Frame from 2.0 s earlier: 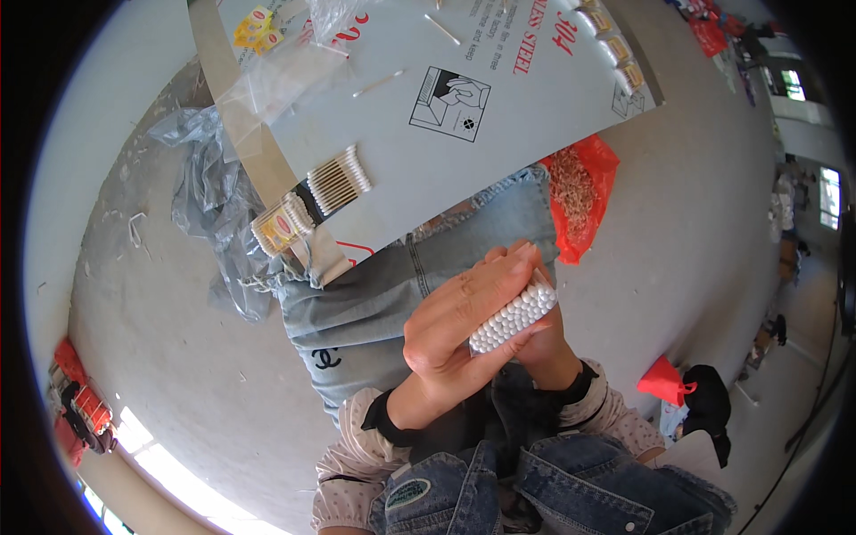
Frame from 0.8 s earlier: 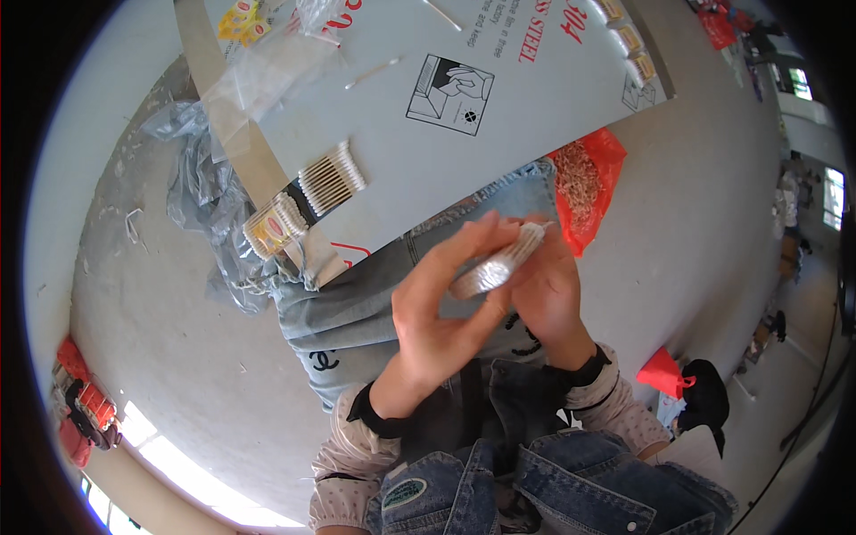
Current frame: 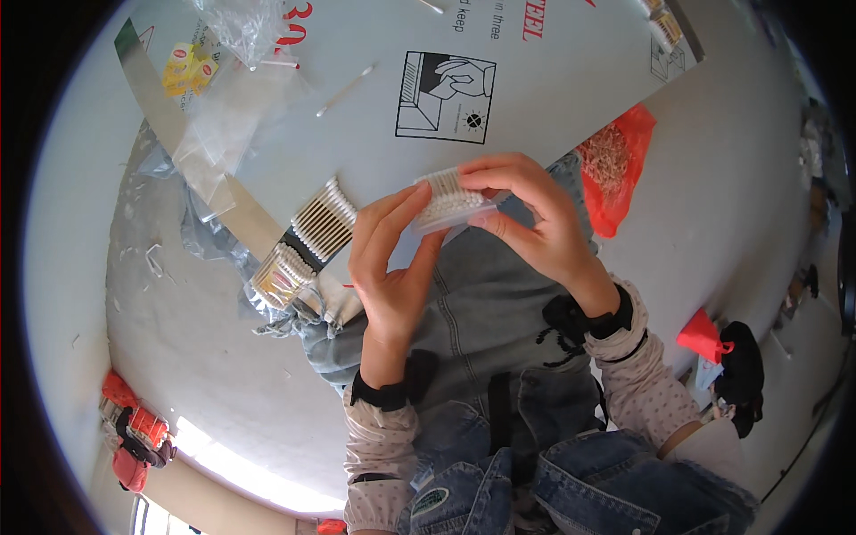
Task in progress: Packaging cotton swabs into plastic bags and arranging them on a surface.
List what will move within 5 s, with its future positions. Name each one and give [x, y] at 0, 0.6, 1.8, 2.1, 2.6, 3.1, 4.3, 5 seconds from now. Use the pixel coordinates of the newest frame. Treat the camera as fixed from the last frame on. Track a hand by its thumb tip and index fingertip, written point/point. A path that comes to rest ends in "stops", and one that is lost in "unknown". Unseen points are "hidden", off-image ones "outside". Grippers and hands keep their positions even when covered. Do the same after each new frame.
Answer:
left hand: [439, 225]/[422, 189] [437, 208]/[426, 169] [444, 230]/[441, 188] unknown
right hand: [476, 215]/[468, 183] [462, 194]/[450, 164] [484, 212]/[463, 187] [482, 217]/[461, 183] [487, 222]/[483, 196] [489, 213]/[494, 197] [481, 190]/[464, 171] [472, 194]/[459, 177]

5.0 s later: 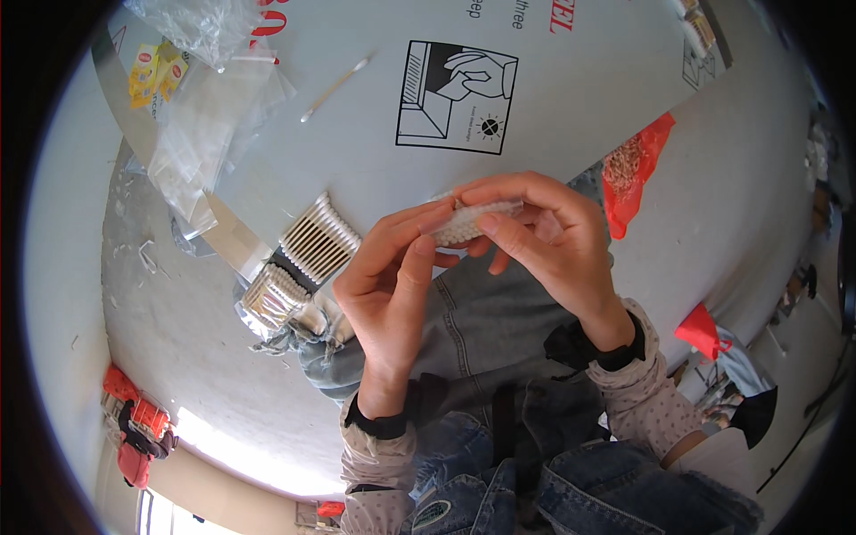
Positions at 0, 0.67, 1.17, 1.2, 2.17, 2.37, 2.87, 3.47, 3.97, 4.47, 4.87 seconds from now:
clear bag packed with cotton swabs: [471, 222] [471, 232] [463, 227] [463, 220] [481, 210] [475, 213] [479, 213] [476, 209] [484, 218] [486, 229] [480, 245]
left hand: [440, 242]/[438, 210] [447, 243]/[437, 214] [435, 241]/[426, 215] [433, 241]/[425, 215] [453, 237]/[442, 200] [456, 237]/[444, 200] [461, 237]/[444, 205] [450, 232]/[437, 201] [445, 250]/[450, 217] [445, 260]/[447, 226] [445, 262]/[451, 233]
right hand: [485, 221]/[469, 197] [476, 224]/[461, 197] [477, 222]/[464, 194] [479, 222]/[466, 194] [486, 225]/[469, 190] [480, 234]/[469, 197] [474, 234]/[472, 205] [481, 227]/[466, 195] [485, 243]/[475, 218] stops

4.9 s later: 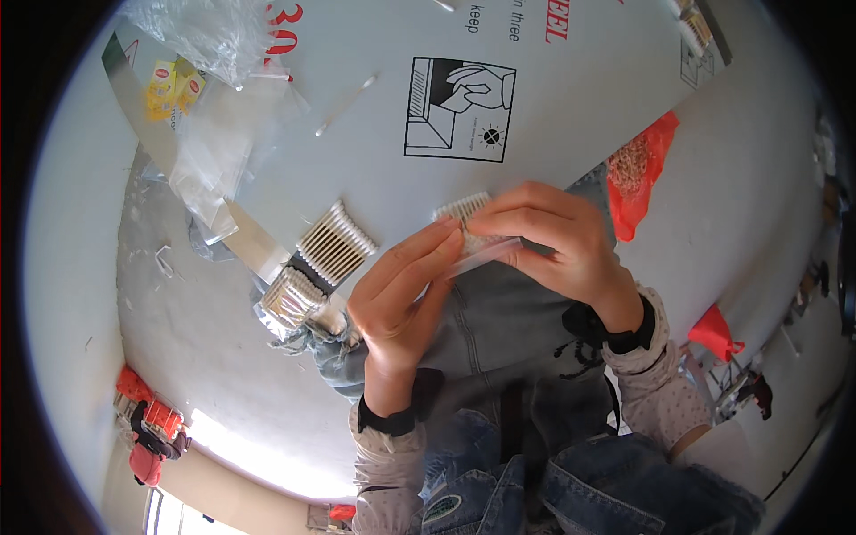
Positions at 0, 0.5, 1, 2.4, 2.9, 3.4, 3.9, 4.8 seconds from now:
clear bag packed with cotton swabs: [472, 233] [512, 262] [586, 382] [600, 371] [689, 25] [684, 25] [695, 31] [695, 31]
clear swab bag with yellow label: [292, 298] [292, 298] [292, 298] [292, 298] [292, 298] [292, 298] [292, 298] [305, 273]
left hand: [452, 256]/[456, 229] [529, 327]/[469, 262] [566, 418]/[572, 410] [582, 457]/[581, 450] [482, 358]/[476, 330] [469, 338]/[462, 311] [311, 358]/[296, 341] [262, 257]/[250, 246]
right hand: [492, 239]/[479, 214] [561, 249]/[521, 221] [599, 387]/[565, 323] [634, 382]/[620, 341] [707, 23]/[705, 24] outside [428, 199]/[414, 168] [310, 187]/[285, 152]

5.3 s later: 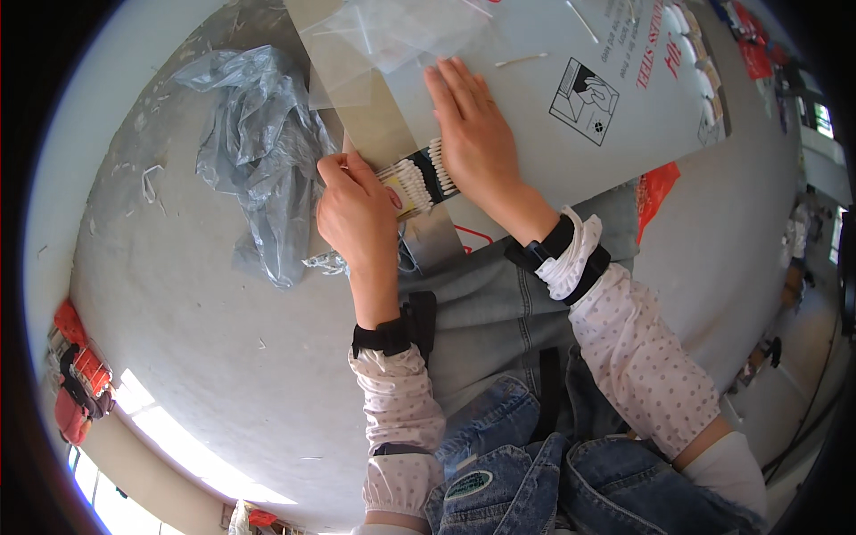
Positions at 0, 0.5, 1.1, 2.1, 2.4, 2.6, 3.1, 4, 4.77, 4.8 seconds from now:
clear swab bag with yellow label: [399, 191] [398, 191] [401, 191] [402, 192] [401, 191] [400, 189] [406, 191] [393, 196] [387, 201] [385, 202]
row of wooden cotton swabs: [445, 165] [433, 166] [423, 177] [413, 184] [415, 182] [417, 181] [422, 178] [412, 184] [397, 190] [394, 192]
left hand: [355, 155]/[349, 165] [348, 156]/[339, 155] [351, 156]/[343, 154] [357, 153]/[347, 151] [357, 152]/[345, 150] [358, 153]/[347, 153] [354, 154]/[344, 154] [383, 219]/[373, 161] [397, 224]/[381, 169] [396, 225]/[381, 170]
right hand: [447, 115]/[434, 71] [436, 117]/[423, 72] [423, 125]/[410, 81] [427, 135]/[392, 93] [404, 147]/[373, 106] [393, 148]/[374, 110] [465, 130]/[434, 111] [451, 138]/[418, 120] [428, 150]/[398, 129] [424, 152]/[394, 131]

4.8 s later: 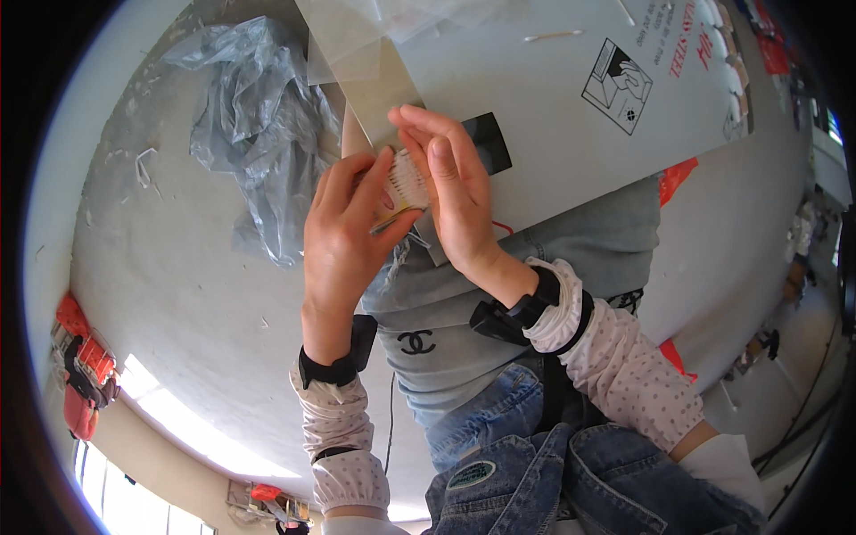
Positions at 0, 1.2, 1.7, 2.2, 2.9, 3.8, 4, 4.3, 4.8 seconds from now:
clear swab bag with yellow label: [395, 189] [372, 198] [368, 208] [359, 209] [343, 222] [542, 181] [536, 164] [537, 165] [537, 171]
left hand: [407, 213]/[391, 154] [394, 203]/[380, 154] [392, 146]/[373, 150] [395, 160]/[367, 164] [380, 171]/[357, 178] [523, 177]/[517, 161] [522, 171]/[519, 154] [521, 176]/[521, 159] [519, 181]/[518, 162]
right hand: [442, 138]/[406, 111] [469, 196]/[443, 166] [428, 199]/[405, 203] [413, 182]/[401, 194] [396, 195]/[381, 204] [569, 184]/[572, 170] [564, 162]/[566, 151] [560, 168]/[566, 165] [554, 177]/[556, 166]

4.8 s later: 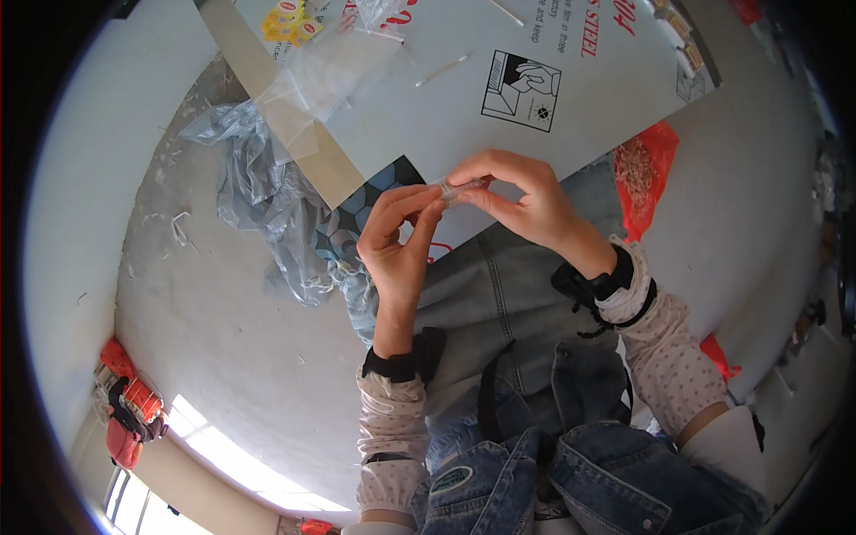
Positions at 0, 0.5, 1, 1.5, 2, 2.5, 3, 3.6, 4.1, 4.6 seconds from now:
left hand: [439, 203]/[433, 188] [436, 201]/[427, 174] [442, 192]/[435, 180] [436, 193]/[435, 183] [442, 193]/[438, 183] [439, 191]/[438, 179] [441, 192]/[439, 180] [437, 191]/[435, 185] [449, 187]/[441, 185] [444, 206]/[444, 194]
right hand: [466, 192]/[460, 183] [478, 173]/[468, 165] [473, 176]/[467, 170] [475, 182]/[474, 176] [484, 171]/[477, 165] [480, 167]/[479, 161] [477, 171]/[477, 164] [466, 176]/[467, 175] [463, 187]/[467, 182] [473, 190]/[477, 186]

